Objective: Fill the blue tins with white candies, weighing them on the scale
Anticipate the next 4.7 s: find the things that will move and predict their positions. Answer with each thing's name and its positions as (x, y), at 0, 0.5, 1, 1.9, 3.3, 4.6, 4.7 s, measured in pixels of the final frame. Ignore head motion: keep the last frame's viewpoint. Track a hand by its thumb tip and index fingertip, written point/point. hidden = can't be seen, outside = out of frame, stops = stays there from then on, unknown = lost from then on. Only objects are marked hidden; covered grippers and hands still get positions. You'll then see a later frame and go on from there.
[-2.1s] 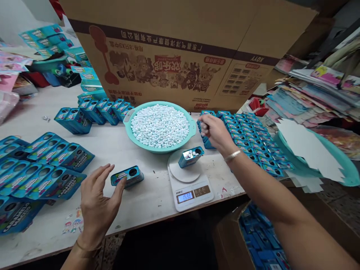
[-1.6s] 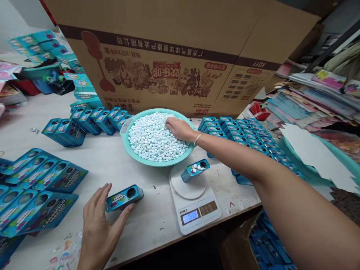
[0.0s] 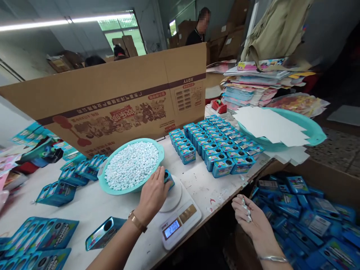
blue candy tin: (168, 179) (193, 156) (191, 159) stops
blue candy tin: (105, 233) (105, 233) (111, 228) (155, 187) (166, 181) (162, 185) (162, 185)
handful of white candies: (246, 209) (248, 216) (234, 215) (195, 171) (173, 160) (229, 196) (233, 196)
left hand: (168, 180)/(165, 167) (197, 159)/(199, 150) (114, 224)/(102, 211) (156, 191)/(136, 169) (170, 183)/(162, 171) (161, 189)/(157, 181) (158, 192)/(158, 186)
right hand: (238, 199)/(245, 201) (238, 203)/(245, 207) (224, 204)/(232, 202) (192, 160)/(192, 163) (172, 143)/(171, 152) (224, 182)/(227, 186) (228, 183)/(230, 186)

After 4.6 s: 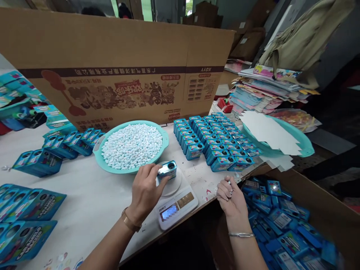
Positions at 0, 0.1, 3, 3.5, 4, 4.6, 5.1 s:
blue candy tin: (166, 170) (167, 171) (199, 156) stops
blue candy tin: hidden hidden (54, 179) (177, 176) (165, 171) (167, 166) (171, 164)
blue candy tin: hidden hidden (52, 194) (177, 183) (126, 203) (103, 211) (103, 211)
handful of white candies: (229, 188) (232, 189) hidden (238, 202) (210, 176) (180, 149) (174, 150)
left hand: (167, 174)/(164, 165) (164, 176)/(165, 170) (60, 185)/(56, 176) (180, 179)/(179, 172) (129, 202)/(128, 203) (170, 172)/(166, 154) (175, 167)/(174, 157)

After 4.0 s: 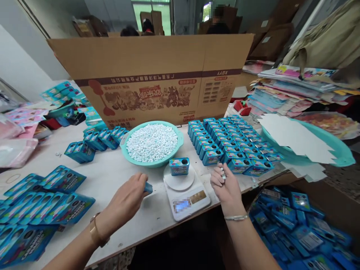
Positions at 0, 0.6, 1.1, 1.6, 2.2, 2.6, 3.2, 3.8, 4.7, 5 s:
blue candy tin: (179, 167) (182, 162) (185, 162) (184, 160) (182, 163) (182, 163) (182, 163) (177, 166) (156, 139) (138, 148)
blue candy tin: (146, 189) (126, 195) stops
handful of white candies: (223, 175) (195, 147) (189, 147) (187, 148) (194, 145) (190, 147) (193, 145) hidden hidden hidden
left hand: (148, 189)/(147, 190) (184, 168)/(181, 151) (188, 164)/(188, 155) (188, 164)/(189, 158) (189, 168)/(183, 152) (189, 168)/(184, 153) (187, 167)/(183, 153) (177, 171)/(171, 157) (161, 146)/(157, 137) (145, 145)/(142, 140)
right hand: (220, 161)/(221, 167) (198, 130)/(193, 139) (191, 130)/(189, 140) (189, 132)/(188, 142) (194, 130)/(191, 140) (190, 133)/(190, 142) (194, 133)/(194, 142) (189, 143)/(189, 149) (205, 155)/(205, 161) (209, 157)/(208, 161)

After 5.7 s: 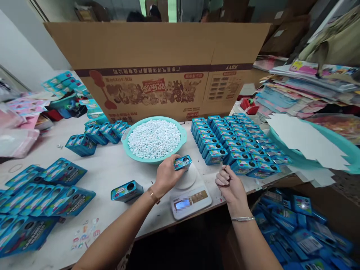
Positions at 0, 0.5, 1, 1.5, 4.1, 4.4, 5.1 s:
blue candy tin: (182, 163) (178, 165) (183, 162) (191, 162) hidden hidden hidden
blue candy tin: (74, 201) (74, 201) (74, 201) (74, 201) hidden hidden (137, 185)
handful of white candies: hidden hidden hidden hidden (170, 122) (165, 121) (193, 137)
left hand: (184, 168)/(180, 156) (178, 159)/(164, 134) (186, 165)/(180, 143) (193, 165)/(193, 149) unknown
right hand: (225, 164)/(224, 168) (233, 172)/(234, 176) (236, 173)/(237, 178) (236, 168)/(233, 171) (169, 112)/(166, 115) (165, 113)/(163, 115) (191, 122)/(191, 127)

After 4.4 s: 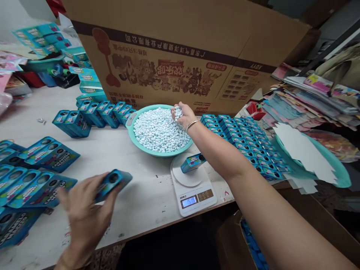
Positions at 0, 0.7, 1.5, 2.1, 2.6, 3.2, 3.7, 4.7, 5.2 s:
blue candy tin: (193, 163) (193, 163) (198, 158) (196, 162) (198, 161) (202, 160) (239, 170) hidden hidden
blue candy tin: hidden (144, 179) (144, 179) (144, 179) (144, 179) (144, 179) (144, 179) (197, 165) (197, 162)
handful of white candies: (178, 113) (212, 136) (215, 145) (235, 153) (232, 150) (266, 170) (286, 198) (229, 167) (218, 149)
right hand: (179, 103)/(177, 106) (212, 118)/(212, 124) (220, 126)/(216, 135) (236, 138)/(237, 145) (233, 136)/(234, 141) (270, 156)/(272, 162) (288, 186)/(289, 189) (227, 152)/(230, 157) (223, 131)/(219, 139)

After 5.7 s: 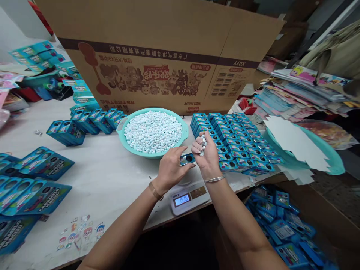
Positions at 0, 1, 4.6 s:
blue candy tin: (187, 159) (198, 131) hidden
handful of white candies: (202, 145) (264, 181) (209, 181)
left hand: (191, 163)/(188, 148) (200, 136)/(200, 130) (114, 156)/(110, 130)
right hand: (207, 126)/(202, 135) (266, 167)/(266, 171) (209, 172)/(206, 178)

